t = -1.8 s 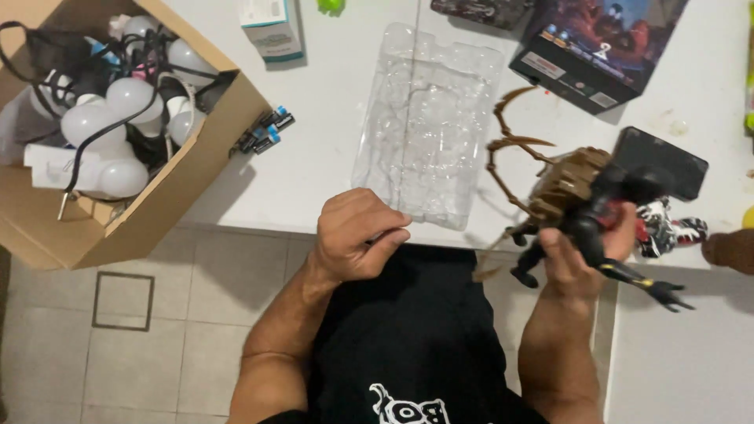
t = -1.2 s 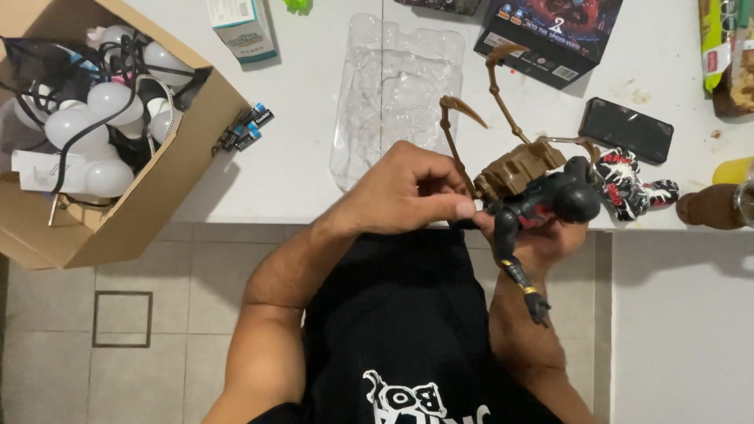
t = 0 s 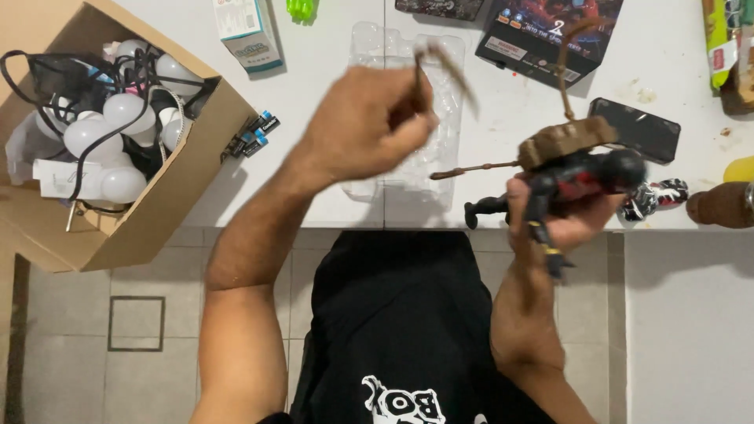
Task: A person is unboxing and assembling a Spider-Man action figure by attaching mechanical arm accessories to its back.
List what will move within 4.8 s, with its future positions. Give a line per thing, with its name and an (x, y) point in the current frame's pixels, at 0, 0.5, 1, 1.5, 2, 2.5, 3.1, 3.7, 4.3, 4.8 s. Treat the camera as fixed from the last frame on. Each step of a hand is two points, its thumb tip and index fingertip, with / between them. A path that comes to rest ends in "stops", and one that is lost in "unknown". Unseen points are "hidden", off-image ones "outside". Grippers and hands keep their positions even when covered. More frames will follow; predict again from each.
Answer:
black and red Spider-Man action figure: (568, 179) (589, 190) (587, 190) (592, 193) (596, 200) (590, 199) (588, 199) stops
brown mechanical spider arm: (424, 59) (382, 12) (359, 55) (384, 80) (412, 78) (377, 85) (367, 73) hidden hidden (366, 65)
brown mechanical spider arm: (562, 65) (558, 98) (557, 103) (563, 107) (566, 110) (561, 112) (560, 115) (560, 115) (563, 120) (559, 121)
left hand: (424, 117)/(415, 118) (348, 63)/(335, 71) (376, 91)/(351, 112) (368, 71)/(361, 59) (393, 77)/(385, 80) (348, 64)/(370, 79) (359, 55)/(348, 56) unknown
right hand: (523, 179)/(599, 165) (544, 196)/(615, 172) (544, 195)/(616, 164) (546, 200)/(623, 170) (547, 207)/(629, 178) (544, 205)/(623, 177) (546, 206)/(622, 179) (545, 207)/(616, 180) stops

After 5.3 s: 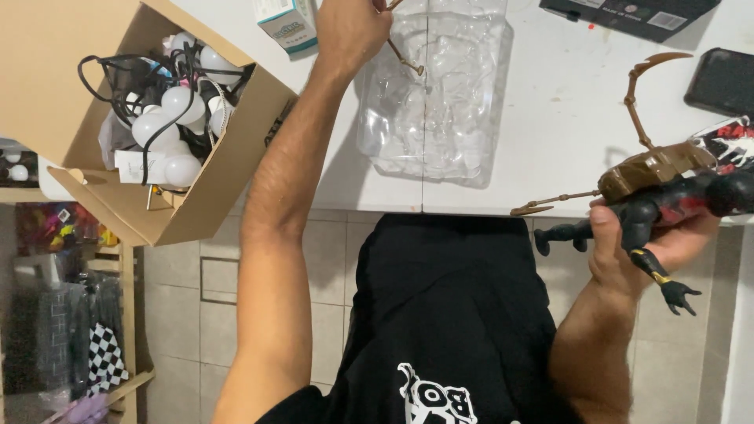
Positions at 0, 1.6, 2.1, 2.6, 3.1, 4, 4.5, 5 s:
black and red Spider-Man action figure: (655, 198) (671, 205) (668, 202) (657, 192) (604, 176) (440, 192) (436, 202) (377, 196)
brown mechanical spider arm: (391, 42) (406, 56) (390, 37) stops
brown mechanical spider arm: (629, 95) (646, 97) (640, 94) (626, 86) (554, 62) (552, 178) (550, 220) (595, 246)
left hand: (376, 18)/(381, 19) (406, 58)/outside (381, 22)/outside unknown
right hand: (598, 206)/(704, 178) (606, 213)/(721, 186) (604, 207)/(717, 183) (599, 199)/(698, 169) (537, 194)/(634, 156) (517, 217)/(523, 175) (511, 229)/(504, 219) (521, 237)/(513, 225)

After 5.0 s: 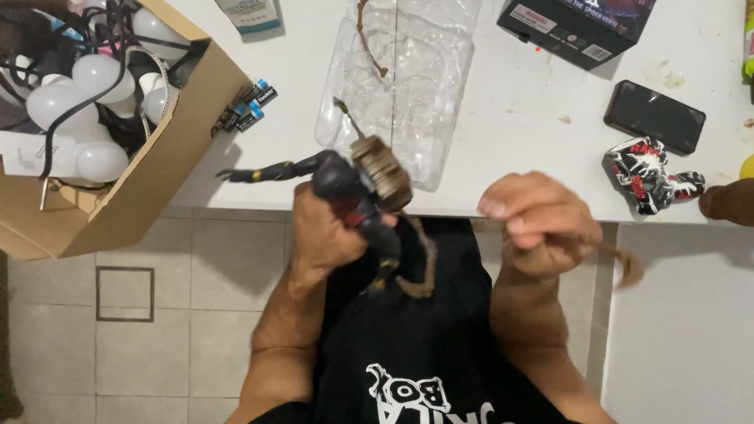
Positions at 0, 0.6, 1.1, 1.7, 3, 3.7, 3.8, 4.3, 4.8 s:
black and red Spider-Man action figure: (359, 194) (308, 174) (316, 184) (317, 182) stops
brown mechanical spider arm: (583, 241) (473, 20) (445, 26) (420, 52) (464, 31) (468, 33) (469, 32) (468, 34) (461, 53)
left hand: (381, 205)/(365, 195) (326, 218)/(320, 120) (333, 226)/(331, 125) (336, 222)/(330, 122) stops
right hand: (517, 234)/(504, 223) (459, 39)/(469, 13) (441, 42)/(453, 4) (454, 43)/(441, 46) (449, 42)/outside (452, 39)/(463, 12) (452, 42)/(461, 12) (449, 56)/(457, 15) (460, 59)/(464, 61)

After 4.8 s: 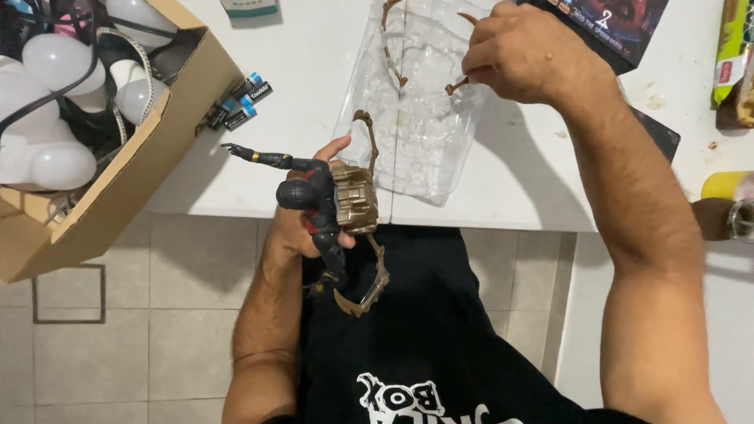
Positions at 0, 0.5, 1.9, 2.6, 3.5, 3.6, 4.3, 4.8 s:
brown mechanical spider arm: (471, 68) (478, 80) (488, 55) (481, 65) (491, 69) (494, 68) (490, 85) (483, 87)
clear plastic packaging tray: (415, 99) (415, 99) (415, 99) (415, 99) (422, 111) (427, 116) stops
left hand: (352, 249)/(345, 135) (352, 248)/(343, 135) (350, 251)/(343, 137) (357, 249)/(364, 184) (358, 250)/(367, 202) (359, 249)/(366, 196) (362, 250)/(362, 182) (360, 248)/(350, 140)
right hand: (471, 74)/(474, 76) (479, 96)/(476, 85) (455, 79)/(493, 40) (450, 77)/(494, 41) (469, 69)/(488, 45) (456, 91)/(485, 36) (469, 93)/(490, 48) (487, 80)/(493, 42)

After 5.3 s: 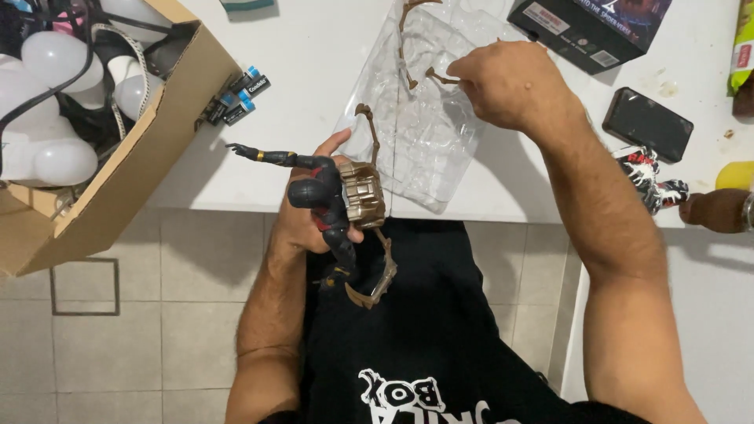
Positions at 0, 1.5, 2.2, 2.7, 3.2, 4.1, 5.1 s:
black and red Spider-Man action figure: (336, 197) (335, 198) (301, 193) (279, 121) outside outside outside
brown mechanical spider arm: (454, 80) (499, 110) (549, 105) (522, 106) (534, 123) (577, 109) (519, 93)
clear plastic packaging tray: (422, 104) (422, 104) (422, 104) (422, 104) (422, 104) (463, 126) (476, 137)
left hand: (360, 246)/(349, 137) (358, 246)/(364, 174) (332, 238)/(322, 129) (333, 134)/(313, 121) outside (444, 119)/(449, 91) (457, 132)/(440, 113)
right hand: (475, 78)/(475, 88) (521, 99)/(488, 113) (567, 92)/(558, 92) (514, 118)/(520, 115) (536, 123)/(528, 118) (572, 108)/(570, 115) (522, 92)/(530, 77)

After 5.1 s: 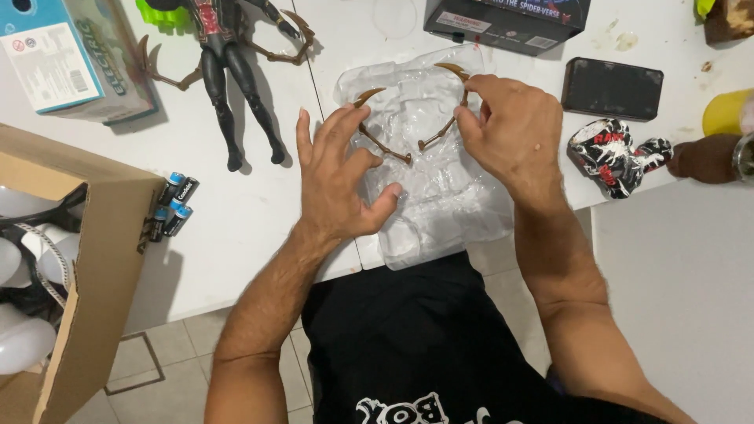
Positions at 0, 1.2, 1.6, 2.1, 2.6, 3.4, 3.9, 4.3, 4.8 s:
brown mechanical spider arm: (364, 130) (364, 130) (364, 130) (364, 130) (364, 130) (342, 89) (428, 88) (390, 113) (364, 105)
brown mechanical spider arm: (459, 108) (465, 91) (471, 82) (373, 58) (360, 58) (565, 45) (520, 69) (489, 86) (465, 70)
clear plastic packaging tray: (430, 159) (422, 148) (439, 150) (431, 139) stops
left hand: (398, 186)/(376, 168) (449, 144)/(438, 143) (472, 140)/(472, 123) (362, 122)/(352, 101) (342, 111)/(340, 90) (294, 124)/(299, 103) (396, 171)/(382, 165) (325, 117)/(323, 100) (364, 117)/(329, 60)
right hand: (462, 107)/(467, 89) (495, 107)/(487, 75) (491, 132)/(498, 94) (431, 120)/(427, 107) (367, 81)/(374, 72) outside (422, 123)/(409, 122) (431, 134)/(435, 130) (410, 120)/(406, 126)

